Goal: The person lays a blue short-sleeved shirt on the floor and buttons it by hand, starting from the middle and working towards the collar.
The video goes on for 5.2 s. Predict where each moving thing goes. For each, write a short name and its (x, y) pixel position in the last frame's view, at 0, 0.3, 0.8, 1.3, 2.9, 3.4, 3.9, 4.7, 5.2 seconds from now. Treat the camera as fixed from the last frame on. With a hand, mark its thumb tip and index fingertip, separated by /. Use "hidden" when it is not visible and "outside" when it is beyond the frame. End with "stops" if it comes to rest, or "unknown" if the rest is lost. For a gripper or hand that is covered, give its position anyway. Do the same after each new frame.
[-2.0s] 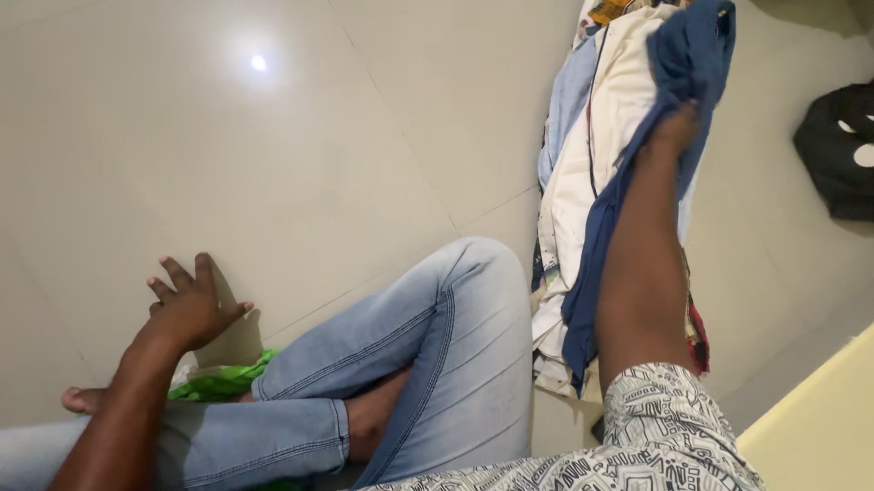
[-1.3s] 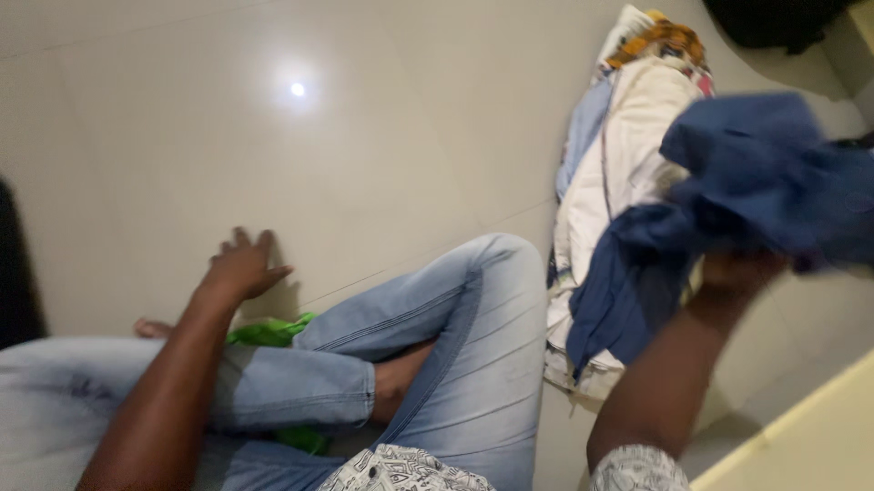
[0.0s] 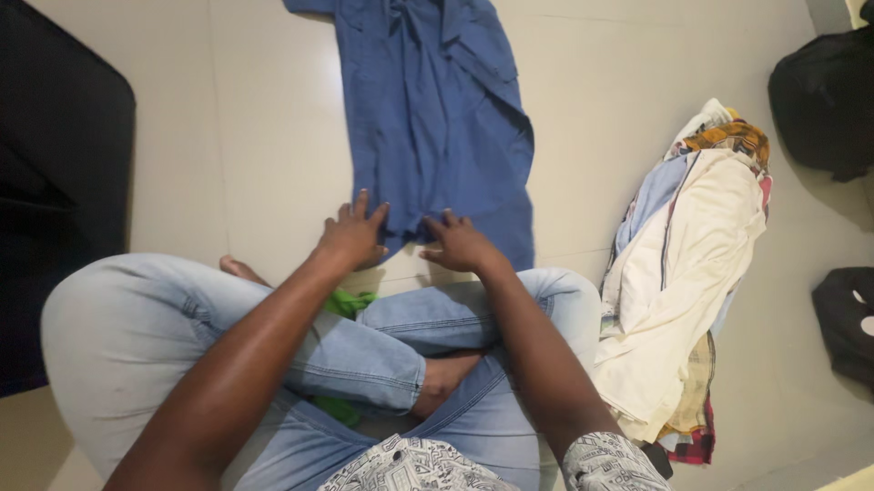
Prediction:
blue short-sleeved shirt: (430, 116) (425, 124) (411, 125) (408, 126) (375, 91) (373, 96) (391, 91) (365, 68) (409, 97)
left hand: (386, 253)/(385, 205) (361, 249)/(361, 212) (377, 223)/(372, 187) (369, 223)/(376, 187) (419, 2)/outside outside unknown
right hand: (425, 256)/(429, 219) (503, 186)/(507, 185) (507, 163)/(510, 166) (526, 185)/(537, 183) (422, 196)/(431, 185) (453, 180)/(457, 167) (443, 199)/(451, 194) (408, 213)/(415, 205) (478, 177)/(476, 167)

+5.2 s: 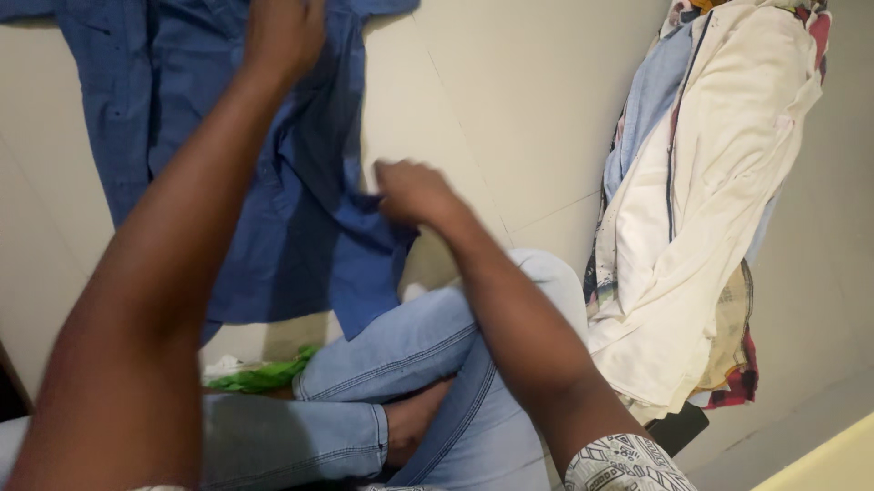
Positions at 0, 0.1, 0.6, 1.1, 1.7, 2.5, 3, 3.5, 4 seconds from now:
blue short-sleeved shirt: (266, 136) (245, 140) (255, 155) (271, 142) (270, 135) (274, 142) (277, 150) (293, 138) (283, 139)
right hand: (389, 202)/(385, 187) (415, 187)/(407, 173) (424, 189)/(439, 175) (362, 189)/(371, 131) (355, 198)/(368, 174) (324, 246)/(324, 227) (328, 243)/(330, 225) (321, 214)/(331, 209) (316, 203)/(319, 179)

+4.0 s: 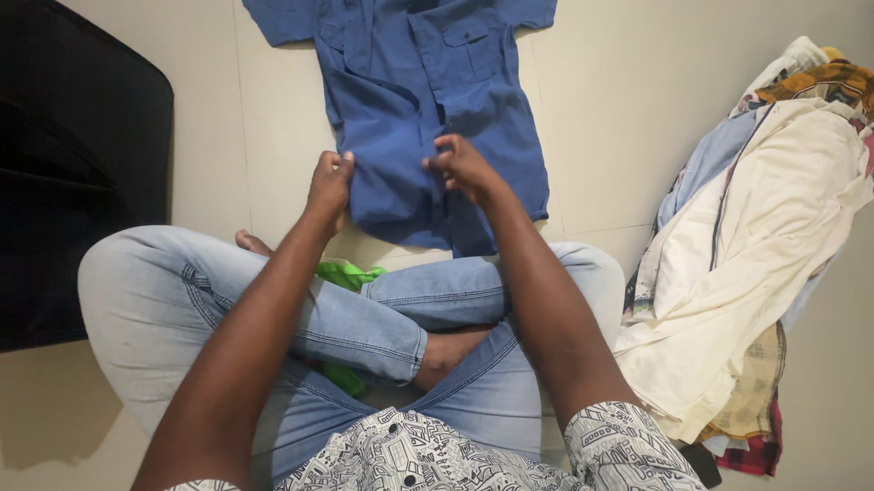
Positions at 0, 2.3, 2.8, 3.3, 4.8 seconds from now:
blue short-sleeved shirt: (426, 102) (438, 75) (430, 92) (416, 111) (410, 108)
right hand: (431, 164)/(437, 147) (415, 175)/(431, 152) (494, 186)/(497, 163) (523, 181)/(517, 179) (457, 193)/(464, 188)

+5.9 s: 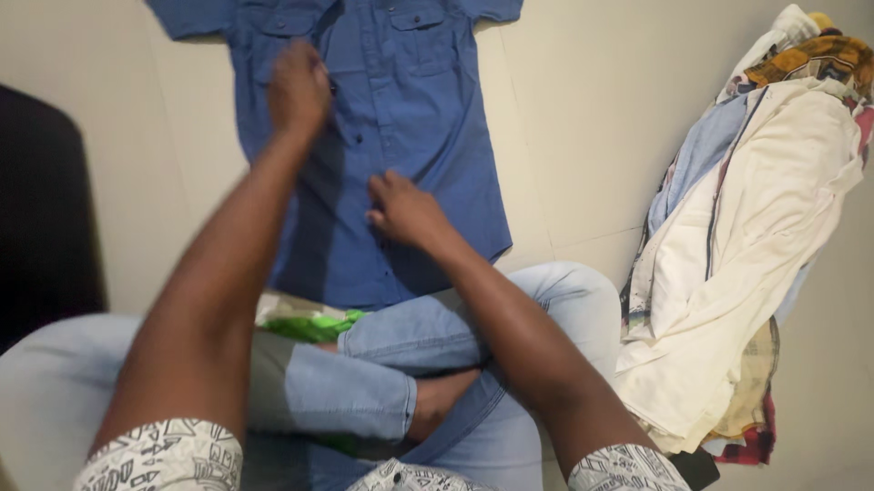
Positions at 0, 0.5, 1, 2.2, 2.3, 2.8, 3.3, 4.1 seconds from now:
blue short-sleeved shirt: (369, 116) (362, 100) (366, 114) (366, 130) (368, 130) (371, 128) (364, 123) (371, 133)
right hand: (370, 215)/(377, 193) (364, 219)/(365, 189) (389, 231)/(394, 210) (424, 218)/(427, 210) (413, 236)/(416, 230) (398, 233)/(403, 213) (419, 228)/(416, 217) (393, 231)/(392, 231)

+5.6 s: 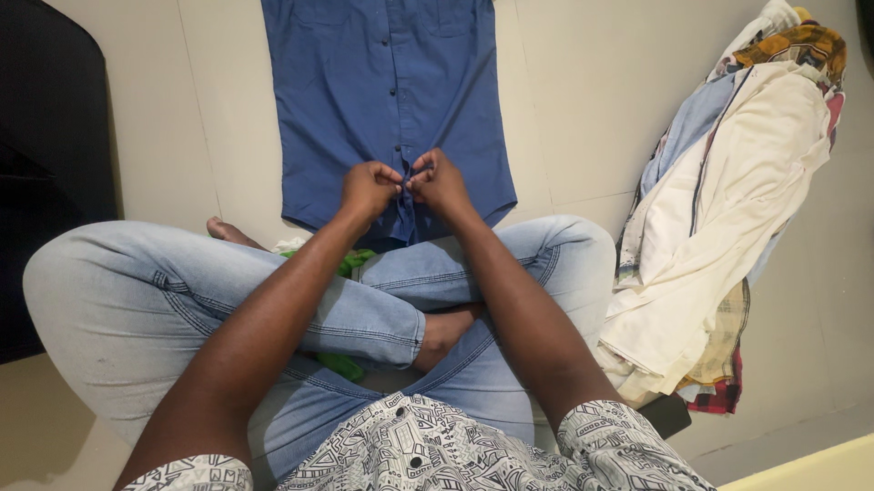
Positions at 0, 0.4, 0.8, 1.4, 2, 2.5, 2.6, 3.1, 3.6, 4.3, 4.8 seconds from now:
right hand: (410, 182)/(417, 167) (408, 181)/(416, 167) (411, 179)/(419, 167) (408, 185)/(421, 169) (410, 177)/(420, 167) (409, 176)/(418, 167) (408, 177)/(417, 165) (406, 179)/(414, 165) (399, 179)/(414, 168) (403, 184)/(413, 170) (406, 186)/(405, 180)

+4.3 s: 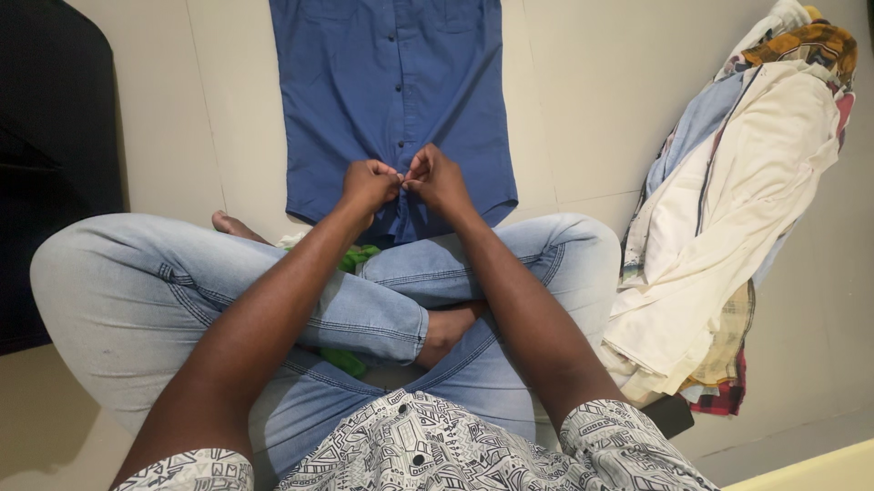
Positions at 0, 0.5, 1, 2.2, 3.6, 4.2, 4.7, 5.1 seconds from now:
blue short-sleeved shirt: (395, 86) (393, 87) (394, 88) (394, 87) (399, 76) (399, 60) (402, 63) (402, 73)
left hand: (400, 176)/(397, 176) (400, 179)/(396, 174) (399, 180)/(397, 175) (396, 185)/(385, 170) (394, 152)/(387, 147) (402, 148)/(401, 144) (404, 155)/(401, 151) (407, 152)/(404, 151)
right hand: (406, 182)/(417, 168) (409, 184)/(408, 178) (410, 184)/(408, 180) (405, 210)/(414, 183) (412, 158)/(428, 142) (412, 152)/(419, 130) (421, 145)/(421, 142) (421, 148)/(417, 145)

